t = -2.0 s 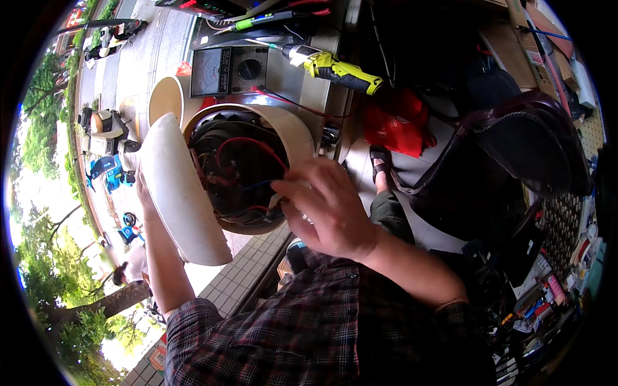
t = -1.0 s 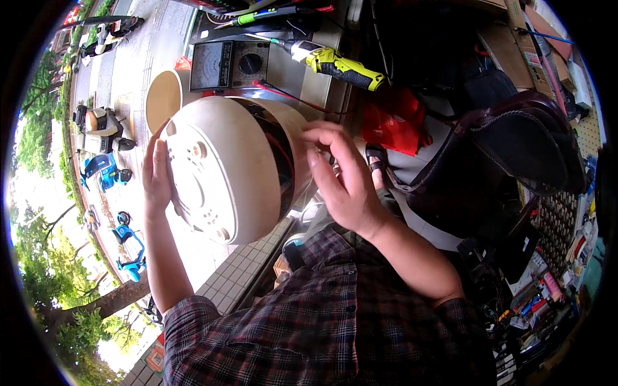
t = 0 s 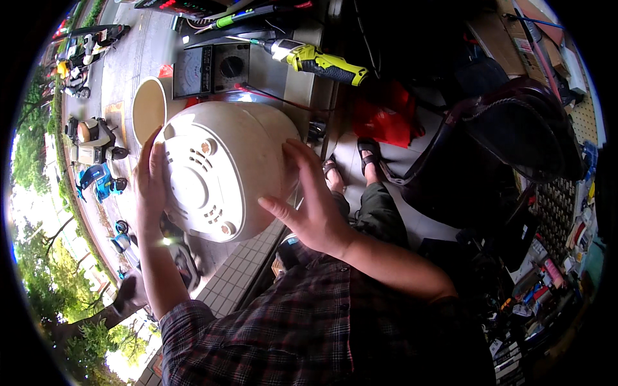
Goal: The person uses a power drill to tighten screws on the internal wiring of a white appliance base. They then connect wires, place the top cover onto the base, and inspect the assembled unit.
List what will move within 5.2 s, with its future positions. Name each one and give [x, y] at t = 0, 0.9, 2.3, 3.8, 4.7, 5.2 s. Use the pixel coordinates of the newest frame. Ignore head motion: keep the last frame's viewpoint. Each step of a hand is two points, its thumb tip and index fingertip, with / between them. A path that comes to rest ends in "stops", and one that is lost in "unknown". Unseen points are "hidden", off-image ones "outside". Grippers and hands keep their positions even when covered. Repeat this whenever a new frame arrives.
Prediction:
white round appliance cover: [208, 174] [205, 174] [208, 178] [187, 146] [182, 146] [205, 148]
white power cord: hidden hidden [181, 194] [181, 194] [205, 200] [222, 204]
left hand: [153, 146]/[159, 130] [153, 146]/[160, 128] [209, 219]/[199, 195] [140, 223]/[135, 193] [155, 202]/[135, 188] [217, 267]/[206, 222]
right hand: [261, 206]/[288, 145] [259, 206]/[287, 145] [191, 127]/[197, 91] [179, 60]/[190, 69] [148, 71]/[167, 88] [133, 144]/[157, 129]

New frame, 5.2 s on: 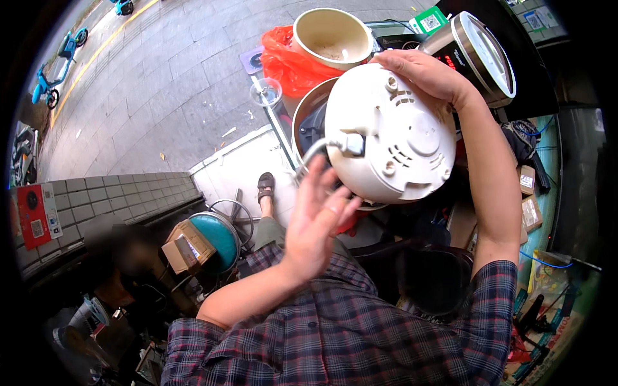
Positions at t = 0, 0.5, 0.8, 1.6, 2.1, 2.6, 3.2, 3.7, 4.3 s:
white round appliance cover: [391, 133] [422, 111] [417, 103] [427, 110] [424, 104] [424, 103] [429, 108] [427, 107] [394, 159]
white power cord: [311, 152] [388, 205] [386, 208] [392, 209] [389, 209] [387, 205] [388, 204] [355, 151] [407, 51]
left hand: [345, 204]/[321, 155] [442, 252]/[427, 167] [449, 255]/[439, 170] [452, 257]/[444, 176] [452, 259]/[443, 177] [450, 258]/[444, 176] [453, 243]/[449, 173] [410, 170]/[391, 110] [383, 55]/[391, 61]
right hand: [379, 58]/[369, 69] [392, 26]/[388, 55] [396, 9]/[386, 43] [426, 6]/[401, 35] [420, 6]/[397, 37] [426, 9]/[399, 35] [435, 12]/[404, 34] [434, 15]/[401, 39] [461, 155]/[434, 129]

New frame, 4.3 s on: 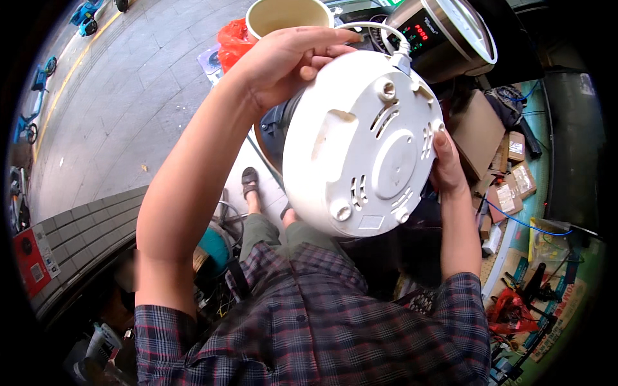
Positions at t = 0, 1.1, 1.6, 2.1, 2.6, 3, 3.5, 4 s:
white round appliance cover: [367, 145] [349, 183] [324, 195] [322, 197] [332, 182] [323, 150] [286, 119] [262, 130]
white power cord: [367, 25] [296, 48] [496, 102] [460, 239] [474, 177] [474, 177] [439, 190] [281, 231]
left hand: [338, 33]/[351, 38] [195, 136]/[198, 135] outside [505, 183]/[519, 183] [243, 227]/[222, 168] [271, 115]/[255, 82] [247, 38]/[260, 41] [235, 31]/[250, 41]
right hand: [442, 132]/[411, 105] [426, 167]/[391, 147] [392, 205]/[370, 181] [381, 205]/[367, 183] [391, 223]/[370, 194] [358, 247]/[368, 232] [394, 226]/[398, 199] [280, 253]/[284, 227]

